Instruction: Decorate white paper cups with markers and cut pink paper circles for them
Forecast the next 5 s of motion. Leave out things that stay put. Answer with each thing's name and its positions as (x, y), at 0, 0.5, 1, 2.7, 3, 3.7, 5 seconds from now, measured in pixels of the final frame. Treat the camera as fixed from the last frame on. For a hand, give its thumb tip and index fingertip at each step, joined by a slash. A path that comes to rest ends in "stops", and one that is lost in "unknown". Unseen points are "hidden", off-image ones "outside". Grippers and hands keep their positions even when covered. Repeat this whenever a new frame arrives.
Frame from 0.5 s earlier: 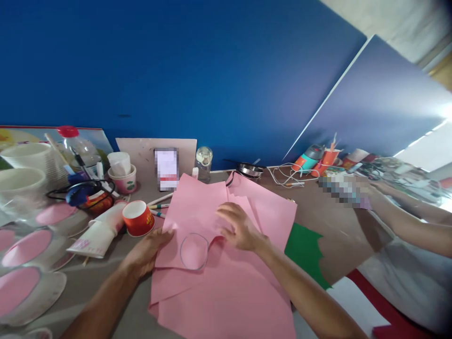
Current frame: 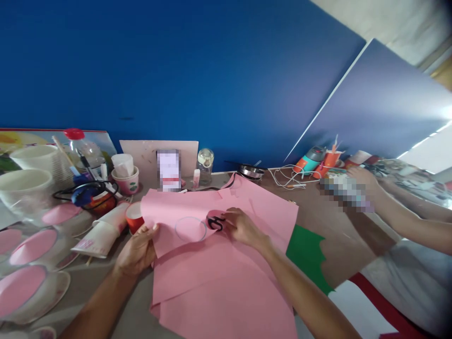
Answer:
pink paper sheet with a drawn circle: (182, 217) (166, 208) (179, 213) (201, 214) (215, 199) (201, 206) (210, 209)
black-handled scissors: (214, 222) (211, 220) (217, 218) (255, 192) (260, 192) (239, 195) (207, 232)
left hand: (163, 228)/(160, 219) (157, 218)/(153, 210) (172, 225)/(170, 219) (147, 239)/(162, 225) (156, 220)/(177, 213) (180, 223)/(182, 225) (192, 228)/(193, 237)
right hand: (226, 221)/(221, 219) (213, 222)/(209, 216) (218, 221)/(214, 214) (243, 196)/(248, 190) (248, 193)/(253, 191) (228, 201)/(232, 202) (207, 228)/(201, 243)

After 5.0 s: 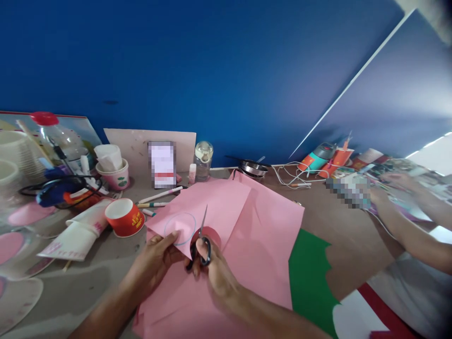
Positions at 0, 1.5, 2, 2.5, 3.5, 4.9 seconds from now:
black-handled scissors: (200, 239) hidden hidden (200, 251) stops
left hand: (184, 233)/(184, 243) (186, 234)/(177, 264) (187, 234)/(176, 267) (187, 235)/(176, 270) (189, 238)/(176, 265) (184, 234)/(176, 259)

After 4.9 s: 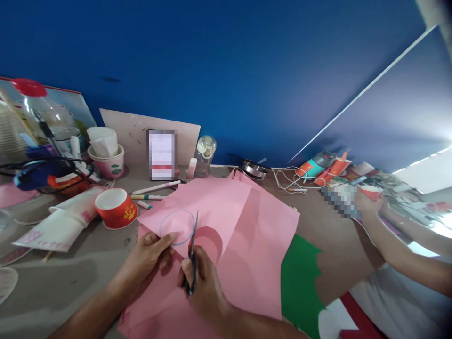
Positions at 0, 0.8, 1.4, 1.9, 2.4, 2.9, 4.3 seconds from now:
black-handled scissors: (192, 251) (191, 252) (192, 250) (192, 250) (190, 251) (185, 257) (186, 254)
left hand: (179, 231)/(169, 257) (175, 230)/(163, 256) (177, 231)/(163, 255) (177, 231)/(163, 253) (172, 230)/(160, 253) (175, 230)/(170, 235) (175, 232)/(174, 238)
right hand: (184, 253)/(184, 265) (182, 254)/(184, 259) (186, 251)/(186, 261) (184, 252)/(185, 261) (182, 253)/(182, 261) (176, 259)/(179, 267) (181, 259)/(179, 269)

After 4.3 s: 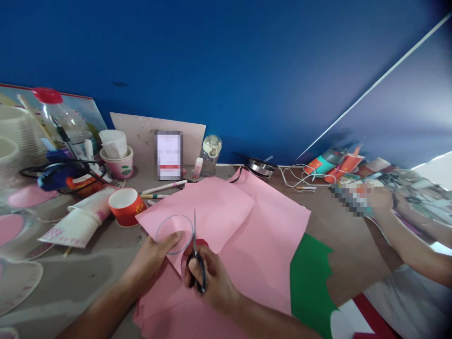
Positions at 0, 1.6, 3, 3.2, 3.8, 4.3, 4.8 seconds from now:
pink paper sheet with a drawn circle: (203, 211) (212, 216) (212, 217) (212, 217) (214, 220) (216, 225) (219, 230)
left hand: (184, 230)/(183, 235) (180, 231)/(179, 238) (182, 234)/(182, 242) (181, 235)/(182, 242) (182, 237)/(180, 241) (181, 241)/(179, 241) (182, 243)/(180, 240)
right hand: (191, 256)/(188, 266) (184, 262)/(188, 262) (182, 262)/(189, 264) (183, 261)/(187, 263) (184, 261)/(188, 263) stops

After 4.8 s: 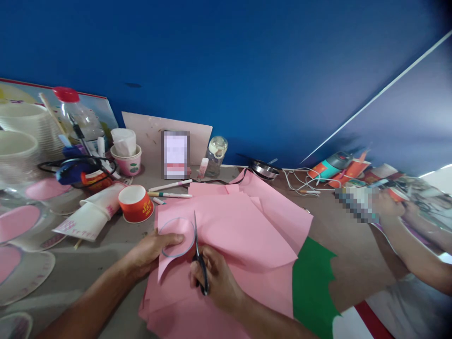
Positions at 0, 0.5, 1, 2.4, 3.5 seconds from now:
pink paper sheet with a drawn circle: (223, 229) (224, 231) (226, 233) (226, 225) (205, 219)
black-handled scissors: (199, 253) (199, 253) (199, 253) (206, 247) (246, 216)
left hand: (188, 240)/(186, 237) (186, 241)/(184, 239) (186, 242)/(185, 241) (183, 231)/(188, 225) (174, 220)/(170, 216)
right hand: (191, 260)/(196, 264) (193, 259)/(195, 262) (193, 261)/(193, 264) (200, 252)/(199, 258) (251, 223)/(237, 220)

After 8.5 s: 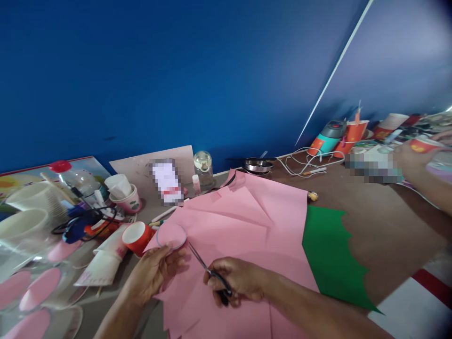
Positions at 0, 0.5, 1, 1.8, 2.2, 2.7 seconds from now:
pink paper sheet with a drawn circle: (212, 247) (216, 246) (219, 245) (224, 246) (229, 246) (229, 247)
black-handled scissors: (209, 271) (208, 263) (208, 260) (208, 260) (208, 256) (208, 256)
left hand: (175, 246)/(174, 246) (177, 244)/(178, 243) (185, 245)/(184, 248) (189, 247)/(188, 255) (193, 248)/(193, 261) (194, 249)/(195, 256)
right hand: (207, 287)/(208, 282) (210, 267)/(206, 274) (210, 264)/(201, 269) (198, 271)/(199, 268) (199, 267)/(202, 262) (197, 268)/(201, 264)

